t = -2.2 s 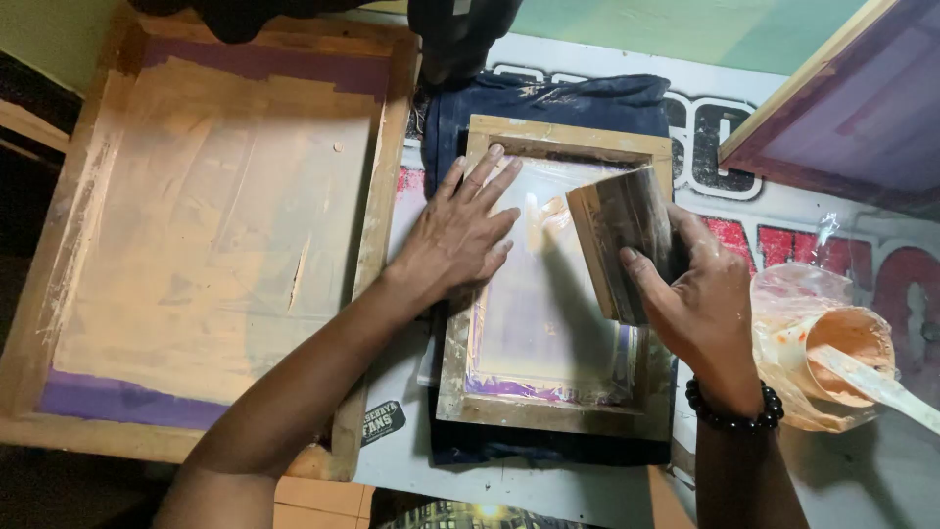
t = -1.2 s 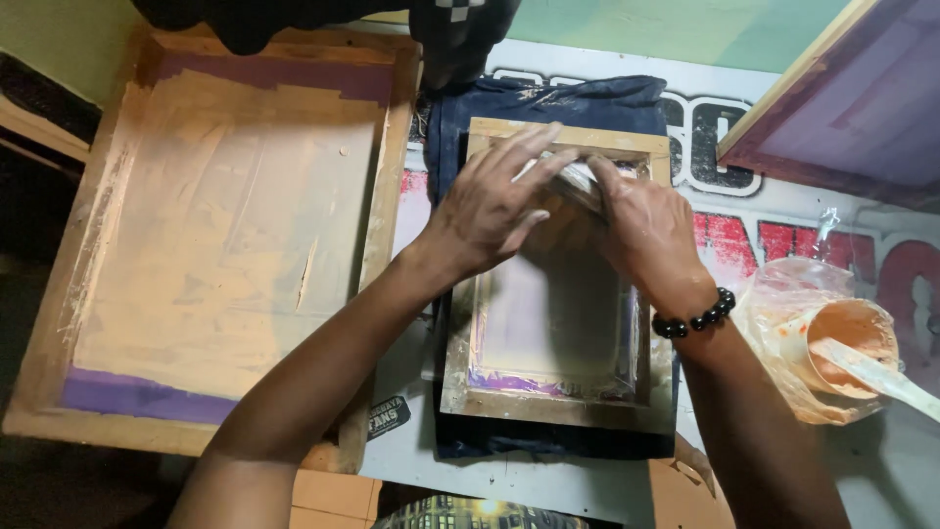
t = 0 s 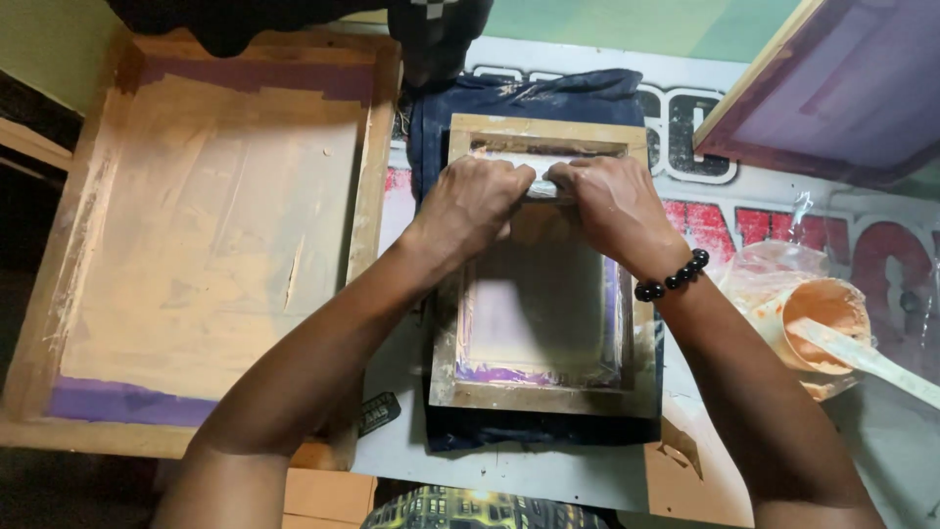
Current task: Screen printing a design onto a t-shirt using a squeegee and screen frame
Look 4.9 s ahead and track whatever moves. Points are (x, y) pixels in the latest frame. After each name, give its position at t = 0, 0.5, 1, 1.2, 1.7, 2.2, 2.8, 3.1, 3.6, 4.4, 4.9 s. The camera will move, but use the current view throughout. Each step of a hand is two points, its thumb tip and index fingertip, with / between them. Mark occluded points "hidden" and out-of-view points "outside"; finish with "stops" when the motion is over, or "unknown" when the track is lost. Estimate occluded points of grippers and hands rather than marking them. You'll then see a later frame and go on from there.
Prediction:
metal-handled squeegee: (542, 193) (542, 191) (540, 187) (539, 218) (545, 215) (544, 201) (541, 231) (549, 198) (540, 261) (548, 188) (545, 242)
left hand: (500, 205)/(514, 191) (504, 208)/(522, 185) (506, 201)/(527, 181) (495, 243)/(519, 209) (511, 233)/(521, 212) (509, 221)/(523, 196) (501, 264)/(524, 225) (512, 208)/(529, 187) (497, 281)/(516, 252) (505, 202)/(524, 177) (498, 264)/(519, 239)
right hand: (563, 207)/(568, 199) (568, 201)/(557, 184) (563, 183)/(558, 186) (565, 217)/(564, 220) (571, 210)/(564, 217) (568, 197)/(561, 202) (565, 224)/(554, 227) (574, 205)/(568, 200) (569, 258)/(558, 260) (577, 212)/(575, 194) (569, 238)/(572, 245)

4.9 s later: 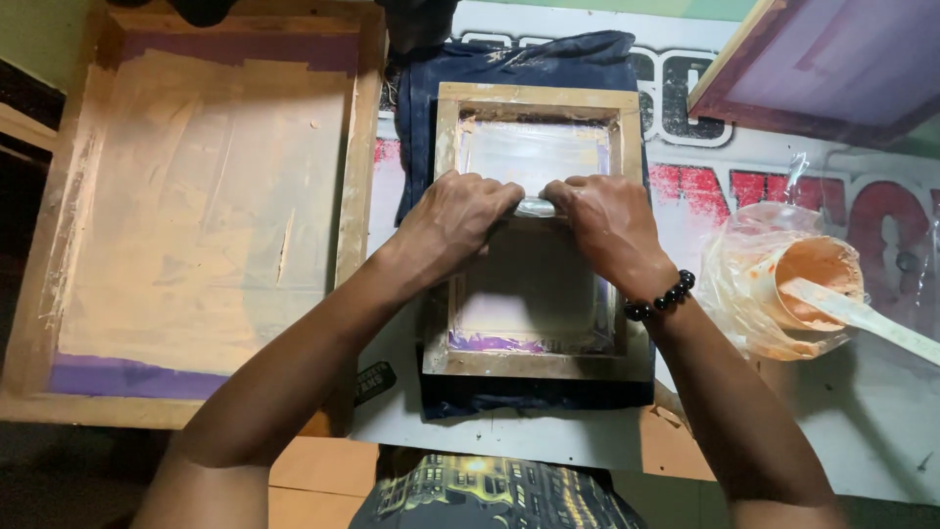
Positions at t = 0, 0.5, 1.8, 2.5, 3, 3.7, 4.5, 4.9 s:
metal-handled squeegee: (535, 210) (546, 203) (534, 245) (541, 212) (530, 207) (533, 231) (531, 211) (537, 259)
left hand: (489, 234)/(508, 207) (490, 227)/(521, 188) (489, 257)/(511, 241) (492, 225)/(514, 208) (477, 245)/(505, 202) (485, 256)/(504, 247) (495, 222)/(503, 205) (489, 285)/(505, 257)
right hand: (559, 205)/(562, 212) (575, 219)/(567, 203) (556, 244)/(552, 246) (567, 228)/(557, 207) (558, 214)/(556, 208) (561, 236)/(543, 228) (555, 214)/(548, 207) (563, 258)/(552, 252)

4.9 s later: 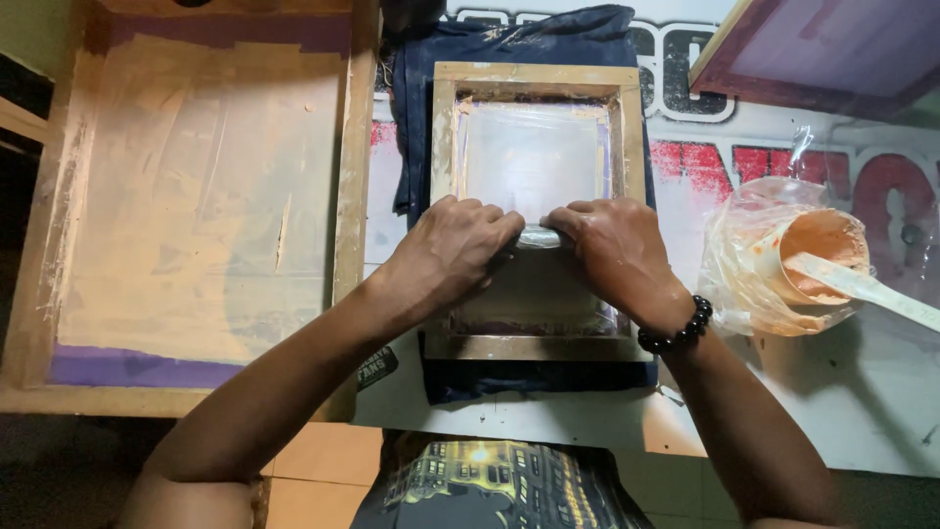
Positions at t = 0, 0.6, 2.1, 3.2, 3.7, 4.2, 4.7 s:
metal-handled squeegee: (538, 238) (534, 223) (554, 177) (530, 179) (545, 227) (544, 208) (533, 154)
left hand: (489, 265)/(505, 236) (481, 252)/(509, 213) (519, 185)/(544, 152) (489, 187)/(510, 168) (500, 234)/(522, 215) (486, 236)/(514, 203) (488, 159)/(508, 143)
right hand: (563, 236)/(553, 230) (571, 231)/(548, 213) (584, 190)/(563, 165) (555, 184)/(550, 175) (574, 236)/(555, 220) (577, 228)/(565, 206) (554, 169)/(563, 157)

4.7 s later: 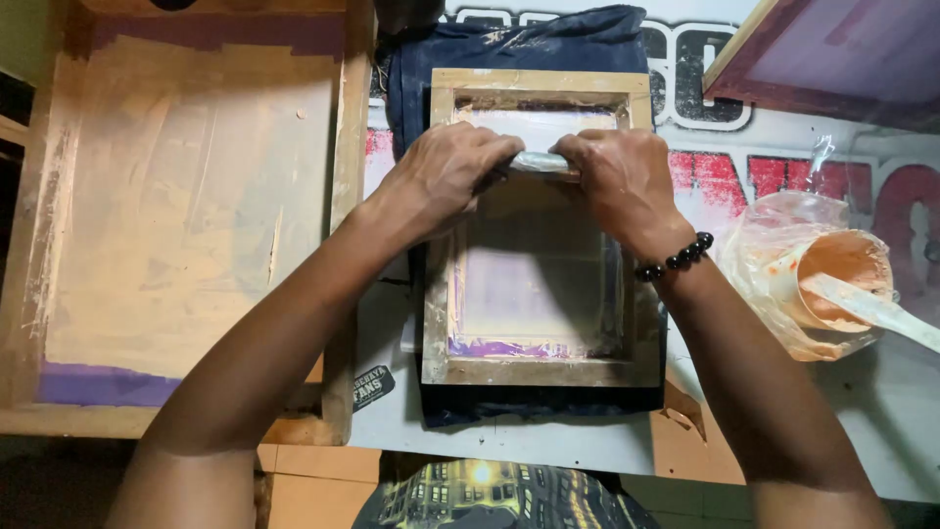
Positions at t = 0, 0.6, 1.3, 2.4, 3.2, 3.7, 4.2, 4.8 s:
metal-handled squeegee: (539, 165) (544, 262) (545, 260) (552, 250) (556, 184) (542, 206) (547, 271) (545, 160)
left hand: (491, 170)/(513, 154) (497, 277)/(524, 249) (505, 274)/(527, 258) (510, 261)/(528, 240) (513, 205)/(532, 177) (498, 224)/(519, 216) (496, 275)/(521, 263) (502, 175)/(515, 153)
right hand: (561, 180)/(571, 168) (576, 264)/(569, 258) (577, 270)/(558, 251) (574, 259)/(578, 253) (588, 206)/(581, 178) (582, 204)/(568, 204) (593, 293)/(574, 263) (592, 179)/(580, 157)

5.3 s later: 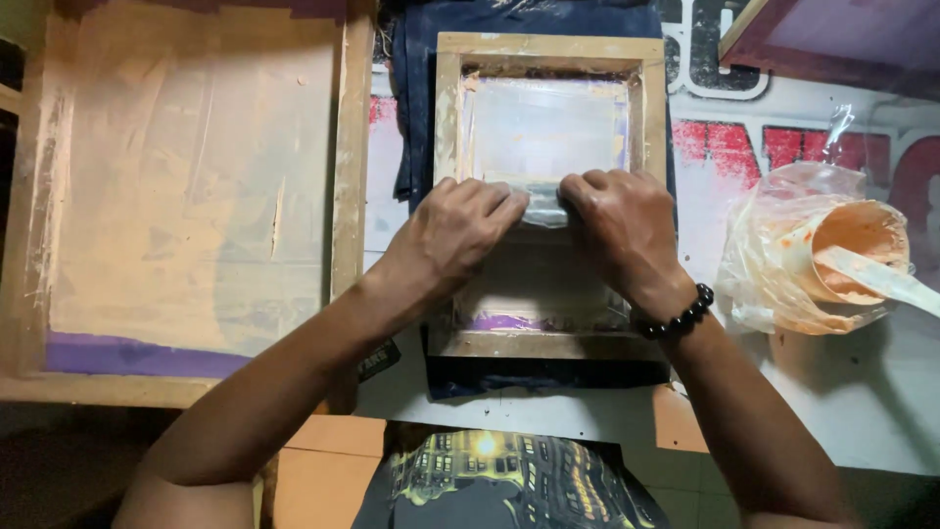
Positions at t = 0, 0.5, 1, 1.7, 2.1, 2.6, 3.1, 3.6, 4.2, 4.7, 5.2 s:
metal-handled squeegee: (542, 206) (553, 162) (561, 100) (559, 266) (540, 228) (561, 123) (554, 260) (533, 206) (528, 132) (538, 266) (545, 237)
left hand: (498, 216)/(520, 205) (515, 184)/(532, 167) (485, 106)/(536, 85) (503, 270)/(529, 258) (488, 256)/(508, 235) (499, 148)/(525, 121) (510, 263)/(519, 263) (490, 228)/(505, 213) (489, 140)/(504, 118) (501, 292)/(509, 264) (492, 257)/(514, 244)
right hand: (573, 209)/(567, 198) (581, 170)/(575, 160) (601, 116)/(587, 91) (587, 275)/(580, 263) (579, 238)/(559, 219) (597, 124)/(590, 113) (585, 269)/(583, 253) (574, 213)/(561, 193) (559, 149)/(562, 129) (566, 263)/(565, 254) (586, 254)/(568, 231)

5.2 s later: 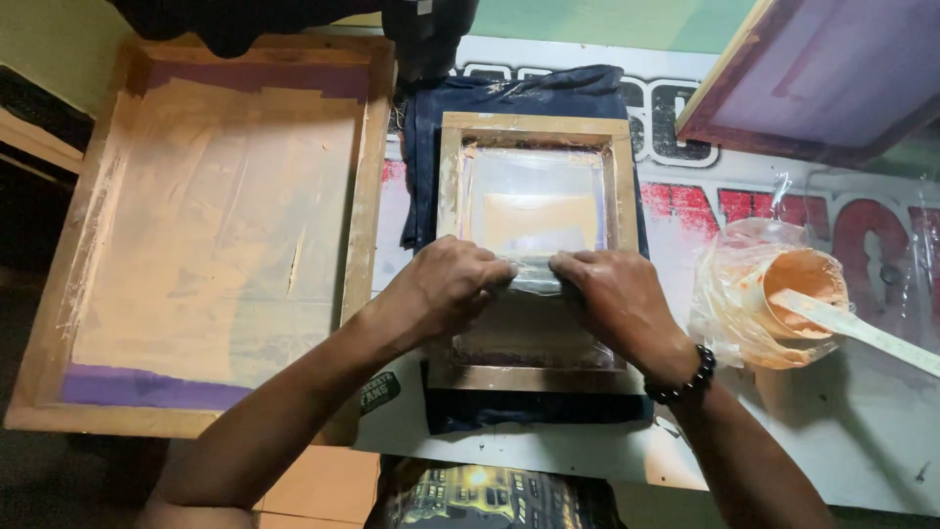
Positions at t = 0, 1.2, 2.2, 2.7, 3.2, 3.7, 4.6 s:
metal-handled squeegee: (535, 275) (534, 220) (538, 280) (551, 183) (542, 304) (524, 164) (527, 320)
left hand: (488, 293)/(507, 281) (500, 244)/(506, 233) (492, 290)/(510, 276) (522, 192)/(528, 175) (510, 308)/(516, 299) (491, 171)/(503, 148) (483, 339)/(494, 319)
right hand: (570, 289)/(554, 270) (574, 227)/(555, 213) (571, 285)/(571, 278) (570, 203)/(576, 188) (562, 315)/(568, 302) (547, 188)/(550, 166) (560, 324)/(557, 313)

